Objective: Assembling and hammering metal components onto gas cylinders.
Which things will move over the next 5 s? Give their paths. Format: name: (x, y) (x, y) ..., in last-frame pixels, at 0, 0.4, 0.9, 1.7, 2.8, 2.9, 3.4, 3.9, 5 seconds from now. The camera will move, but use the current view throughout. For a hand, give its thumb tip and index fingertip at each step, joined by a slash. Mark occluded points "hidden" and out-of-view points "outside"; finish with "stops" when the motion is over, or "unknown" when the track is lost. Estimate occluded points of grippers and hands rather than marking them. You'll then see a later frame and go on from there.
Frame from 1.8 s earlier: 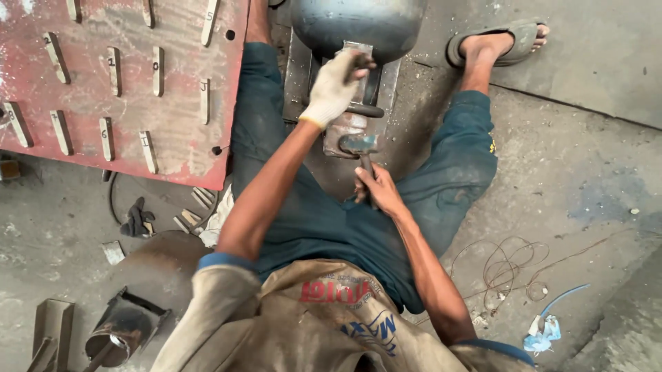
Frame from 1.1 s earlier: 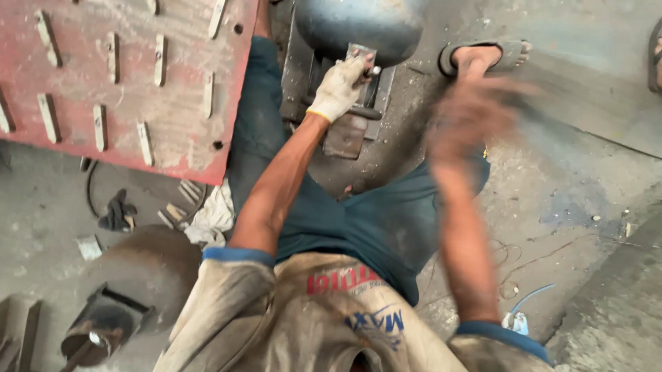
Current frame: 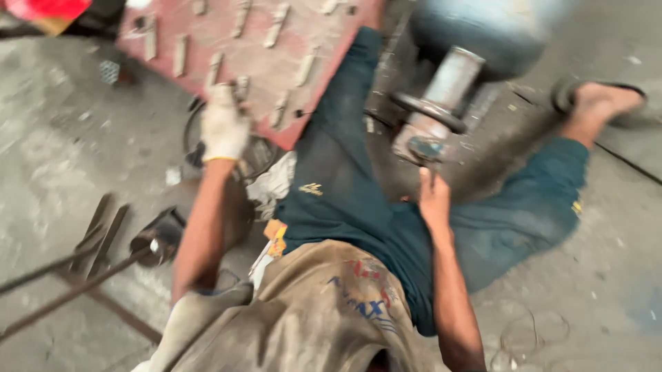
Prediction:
hammer: (425, 151) (414, 163) outside (426, 161) (405, 148) (418, 148) (453, 133) (499, 65) (437, 141)
steel stamping punch marked 1: (242, 91) (423, 86) (464, 94) (258, 103) (251, 80) stops
steel stamping punch marked 5: (331, 4) (331, 4) (331, 4) (331, 4) (331, 4) (331, 4) (331, 4) (331, 4) outside
left hand: (243, 107)/(230, 89) (419, 101)/(420, 90) (443, 101)/(460, 91) (259, 114)/(255, 97) (450, 13)/(447, 16) (429, 26)/(427, 30) (416, 38)/(417, 53) (419, 49)/(405, 43) outside
right hand: (424, 170)/(421, 183) (406, 184)/(406, 189) (613, 208)/(598, 192) (420, 176)/(418, 180) (403, 172)/(408, 166) (414, 164)/(418, 158) (450, 154)/(445, 153) (492, 89)/(490, 96) (429, 156)/(429, 161)

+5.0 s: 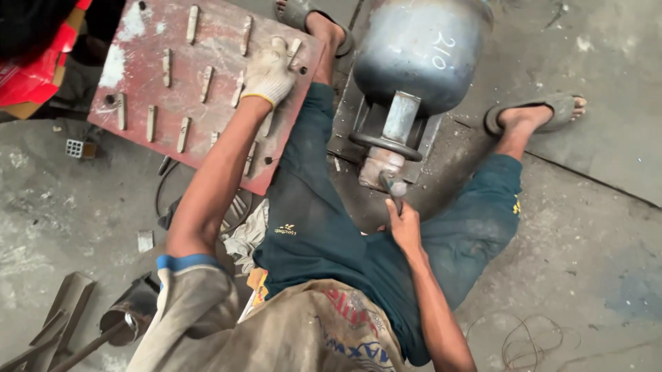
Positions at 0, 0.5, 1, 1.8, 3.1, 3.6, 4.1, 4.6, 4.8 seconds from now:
hammer: (393, 186) (395, 185) (597, 124) (390, 178) (463, 140) (426, 135) (393, 185) (396, 188) (397, 192)
steel stamping punch marked 5: (293, 52) (417, 97) (410, 111) (324, 60) (279, 64) stops
steel number punch: (246, 35) (246, 35) (246, 35) (246, 35) (410, 112) (398, 110) (245, 41) (223, 45) (223, 45)
left hand: (293, 65)/(279, 47) (404, 108)/(409, 95) (397, 119)/(408, 111) (324, 73)/(322, 62) (398, 118)/(413, 103) (393, 114)/(404, 97) (265, 44)/(252, 33) (214, 41)/(179, 17) (203, 28)/(192, 25)
right hand: (388, 201)/(390, 205) (392, 201)/(390, 203) (551, 173)/(519, 155) (387, 191)/(391, 195) (448, 166)/(451, 167) (419, 150)/(419, 152) (389, 202)/(393, 208) (393, 204)/(395, 215) (395, 206)/(397, 213)

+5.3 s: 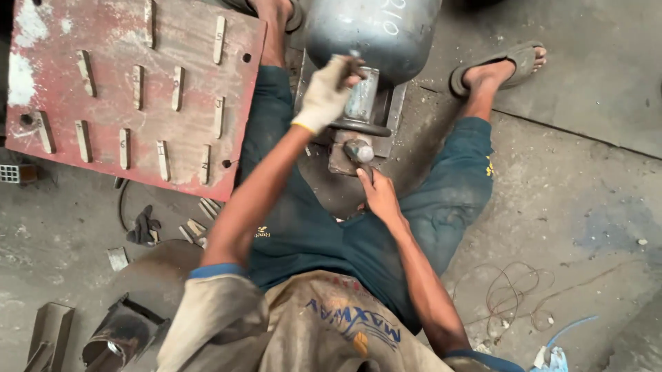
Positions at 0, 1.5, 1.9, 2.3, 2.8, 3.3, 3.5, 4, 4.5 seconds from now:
hammer: (359, 153) (378, 156) (371, 154) (369, 156) (365, 155) (570, 86) (459, 84) (378, 150) (373, 159)
steel number punch: (352, 64) (181, 12) (147, 15) (111, 18) stops
steel stamping punch marked 2: (86, 72) (86, 72) (89, 61) (92, 49) (371, 84) (375, 87) (378, 84) (241, 57) (107, 65)
left hand: (354, 79)/(360, 60) (202, 24)/(197, 5) (111, 32)/(108, 33) (113, 47)/(103, 42) (362, 97)/(373, 74) (368, 97)/(378, 84) (369, 96)/(379, 82) (255, 65)/(248, 51) (129, 74)/(104, 64)
right hand: (360, 171)/(362, 174) (376, 173)/(377, 187) (371, 173)/(371, 186) (370, 174)/(372, 186) (365, 174)/(368, 184) (497, 101)/(483, 102) (413, 110)/(425, 108) (377, 168)/(380, 176) (371, 175)/(376, 182)

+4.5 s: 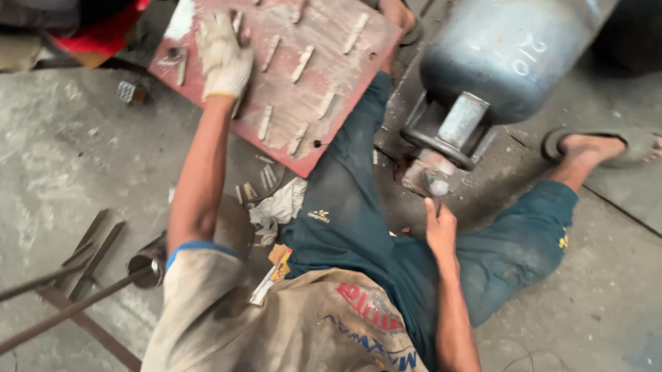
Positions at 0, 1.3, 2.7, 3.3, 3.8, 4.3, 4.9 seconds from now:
hammer: (435, 185) outside (434, 171) (545, 147) (494, 137) (441, 171) (430, 173)
steel stamping punch marked 2: (270, 53) (463, 115) (282, 29) stops
steel stamping punch marked 0: (302, 64) (302, 64) (346, 66) (462, 117) (452, 116) (314, 41) (292, 53)
steel stamping punch marked 3: (324, 104) (324, 104) (324, 104) (324, 104) (324, 104) (324, 104) (406, 88)
left hand: (247, 37)/(231, 21) (448, 120)/(466, 110) (353, 71)/(352, 58) (449, 123)/(468, 112) (449, 118)/(464, 105) (318, 47)/(319, 34) (401, 99)/(408, 85)
right hand: (428, 199)/(429, 208) (637, 185)/(618, 166) (429, 187)/(426, 196) (523, 182)/(512, 191) (478, 153)/(474, 161) (436, 188)/(436, 195) (425, 189)/(422, 194)

